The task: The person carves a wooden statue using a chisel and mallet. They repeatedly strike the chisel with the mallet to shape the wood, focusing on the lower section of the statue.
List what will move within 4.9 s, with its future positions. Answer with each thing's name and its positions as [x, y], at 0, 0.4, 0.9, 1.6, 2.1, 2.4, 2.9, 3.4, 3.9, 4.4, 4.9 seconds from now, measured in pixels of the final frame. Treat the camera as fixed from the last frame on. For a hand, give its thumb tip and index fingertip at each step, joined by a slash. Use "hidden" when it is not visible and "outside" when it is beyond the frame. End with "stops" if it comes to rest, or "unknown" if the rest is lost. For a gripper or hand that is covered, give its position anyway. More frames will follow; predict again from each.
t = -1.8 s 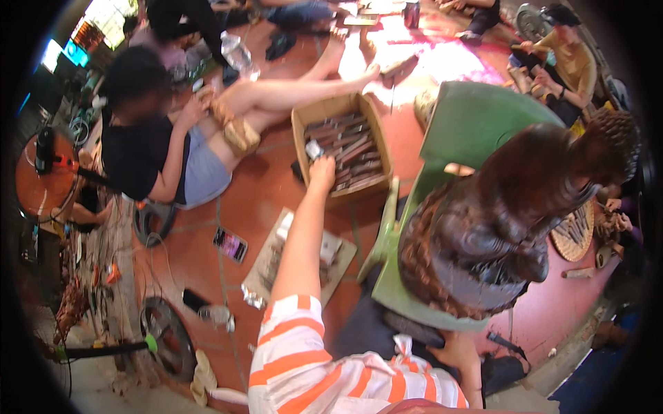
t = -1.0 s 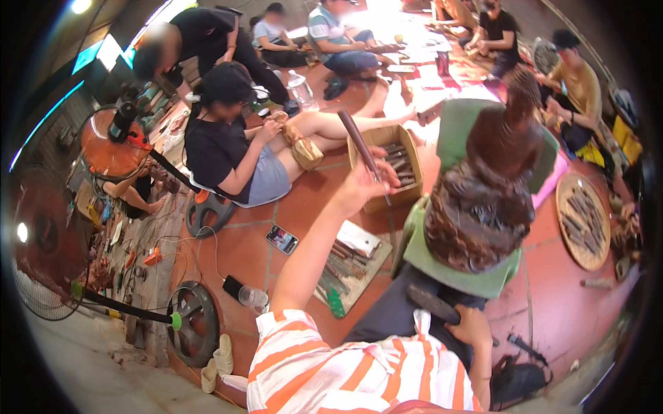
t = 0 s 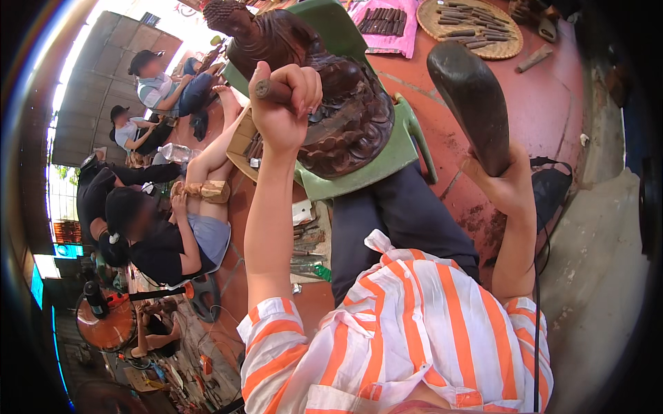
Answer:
dark wooden mallet: [477, 109] [438, 114] [367, 62] [379, 54] [368, 57] [356, 67] [361, 66] [354, 49] [358, 51] [363, 55] [380, 58]
narrow wooden-handled chisel: [284, 95] [291, 96] [314, 98] [305, 85] [287, 95] [282, 112] [300, 102] [308, 86] [308, 94] [342, 98] [339, 88]
left hand: [254, 62]/[290, 104] [267, 66]/[300, 103] [289, 67]/[332, 82] [275, 52]/[306, 93] [251, 73]/[291, 103] [250, 89]/[301, 94] [270, 67]/[304, 105] [268, 42]/[301, 36] [272, 51]/[311, 66] [332, 63]/[352, 85] [321, 50]/[348, 84]
right hand: [459, 163]/[466, 146] [445, 158]/[455, 144] [447, 86]/[438, 55] [451, 70]/[427, 28] [457, 81]/[442, 45] [447, 84]/[437, 55] [423, 67]/[397, 28] [433, 59]/[399, 18] [460, 76]/[443, 40] [453, 87]/[442, 50] [450, 78]/[439, 52]

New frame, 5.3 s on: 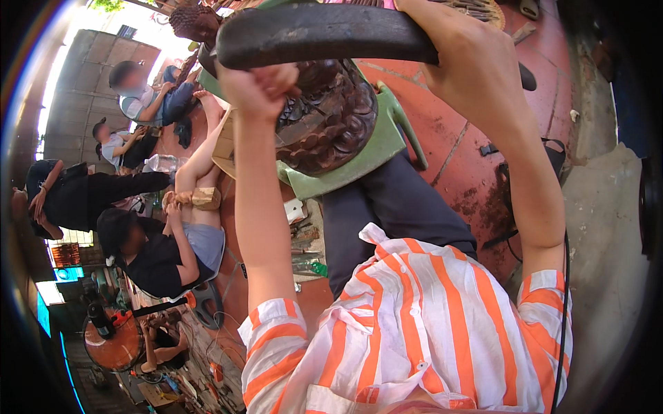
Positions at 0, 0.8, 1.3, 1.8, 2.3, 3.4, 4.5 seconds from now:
dark wooden mallet: [350, 33] [324, 38] [344, 18] [330, 34] [405, 59] [390, 197] [391, 191]
narrow wooden-handled chisel: [278, 83] [288, 81] [251, 63] [284, 80] [189, 142] [262, 154] hidden
left hand: [236, 40]/[258, 74] [246, 47]/[293, 68] [213, 32]/[244, 50] [251, 51]/[290, 86] [146, 128]/[161, 149] [266, 164]/[260, 157] [296, 235]/[295, 242]
right hand: [429, 49]/[422, 24] [420, 53]/[410, 22] [424, 46]/[429, 21] [426, 52]/[410, 14] [437, 103]/[435, 79] [410, 200]/[404, 184] [413, 197]/[409, 178]

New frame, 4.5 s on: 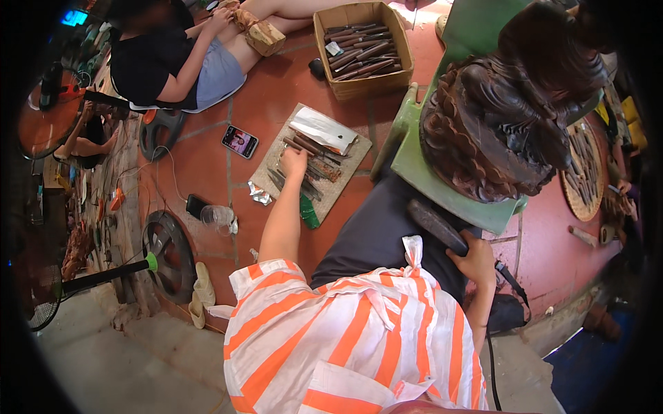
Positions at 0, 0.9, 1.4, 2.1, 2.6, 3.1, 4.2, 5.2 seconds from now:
dark wooden mallet: [439, 228] [463, 246] [552, 287] [523, 311] [524, 302] [523, 340] [525, 300] [523, 351]
wide flat wooden-handled chisel: [300, 149] [308, 117] [509, 282] [514, 239] [517, 239] [519, 247] [525, 239] [519, 239]
left hand: [309, 151]/[300, 154] [329, 125]/[319, 99] [495, 327]/[512, 327] [538, 257]/[519, 255] [539, 253]/[521, 257] [543, 253]/[523, 257] [544, 250]/[525, 255] [541, 246]/[521, 250]
right hand: [450, 252]/[460, 236] [458, 282]/[472, 257] [515, 289]/[534, 280] [540, 298]/[552, 301] [556, 284]/[559, 294] [552, 285]/[560, 298] [559, 279]/[565, 290] [555, 282]/[558, 294]

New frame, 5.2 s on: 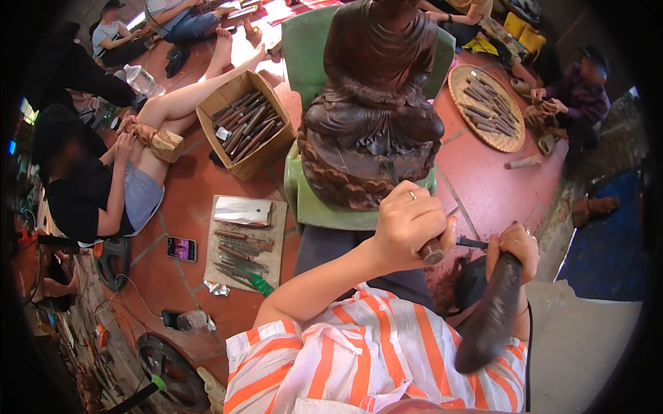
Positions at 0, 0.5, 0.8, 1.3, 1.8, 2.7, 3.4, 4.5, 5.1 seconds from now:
dark wooden mallet: [497, 304] [487, 289] [494, 300] [466, 271] [507, 305] [501, 302] [497, 297] [464, 288] [464, 296]
wide flat wooden-handled chisel: [420, 225] [421, 247] [418, 225] [424, 226] [430, 227] [421, 223] [421, 219] [396, 227] [389, 228]
left hand: [447, 216]/[425, 233] [451, 239]/[427, 251] [449, 221]/[428, 237] unknown
right hand: [491, 231]/[499, 239] [490, 228]/[501, 234] [489, 234]/[502, 241] [495, 228]/[503, 234] [494, 233]/[509, 242] [499, 226]/[509, 235] [501, 226]/[510, 232] [498, 242]/[507, 250] [495, 250]/[501, 250]

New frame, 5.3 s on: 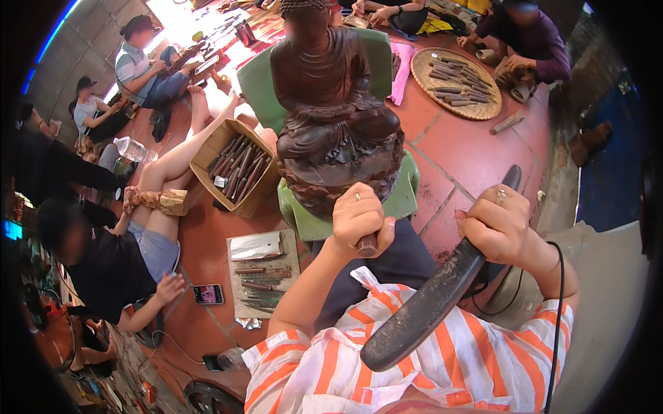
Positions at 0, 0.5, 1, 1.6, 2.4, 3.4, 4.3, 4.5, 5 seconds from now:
dark wooden mallet: [443, 285] [431, 274] [434, 290] [435, 253] [504, 216] [476, 187] [467, 191] [499, 187] [488, 186]
wide flat wooden-handled chisel: [364, 228] [355, 229] [383, 248] [367, 228] [410, 208] [419, 171] [417, 172] [427, 183] [414, 161]
left hand: [387, 216]/[371, 229] [384, 224]/[363, 234] [404, 255]/[388, 264] [391, 219]/[375, 231] [453, 238]/[447, 229] [453, 157]/[434, 166] [443, 166]/[434, 165] [451, 184]/[451, 178] [446, 147]/[429, 155]
right hand: [471, 220]/[474, 220] [461, 227]/[464, 228] [466, 233]/[473, 239] [470, 218]/[472, 219] [468, 219]/[479, 214] [468, 200]/[474, 196] [462, 210]/[468, 207] stops

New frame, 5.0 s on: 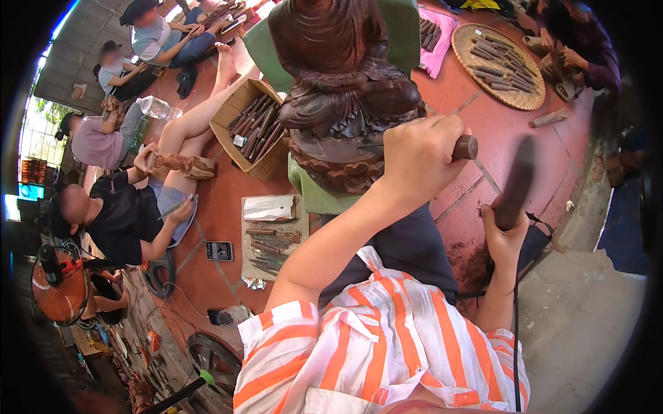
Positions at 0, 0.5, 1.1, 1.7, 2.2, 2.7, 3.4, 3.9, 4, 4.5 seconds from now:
dark wooden mallet: [515, 188] [487, 186] [505, 198] [522, 187] [513, 190] [483, 189] [465, 201] [445, 226] [468, 267] [461, 235]
wide flat wooden-handled chisel: [430, 147] [428, 158] [427, 193] [435, 146] [431, 149] [425, 160] [404, 172] [388, 186] [397, 189] [348, 207]
left hand: [470, 137]/[448, 143] [468, 150]/[451, 154] [466, 207]/[464, 206] [470, 146]/[464, 139] [468, 152]/[460, 144] [461, 168]/[457, 161] [453, 182]/[438, 184] [421, 208]/[419, 203] [422, 209]/[419, 204] [381, 215]/[361, 228]
right hand: [485, 207]/[493, 209] [481, 203]/[486, 203] [475, 209]/[481, 210] [482, 206]/[488, 209] [471, 204]/[480, 202] [463, 199]/[471, 197] [459, 203]/[468, 204] [457, 206]/[466, 212] [454, 209]/[468, 217] [460, 214]/[469, 219]

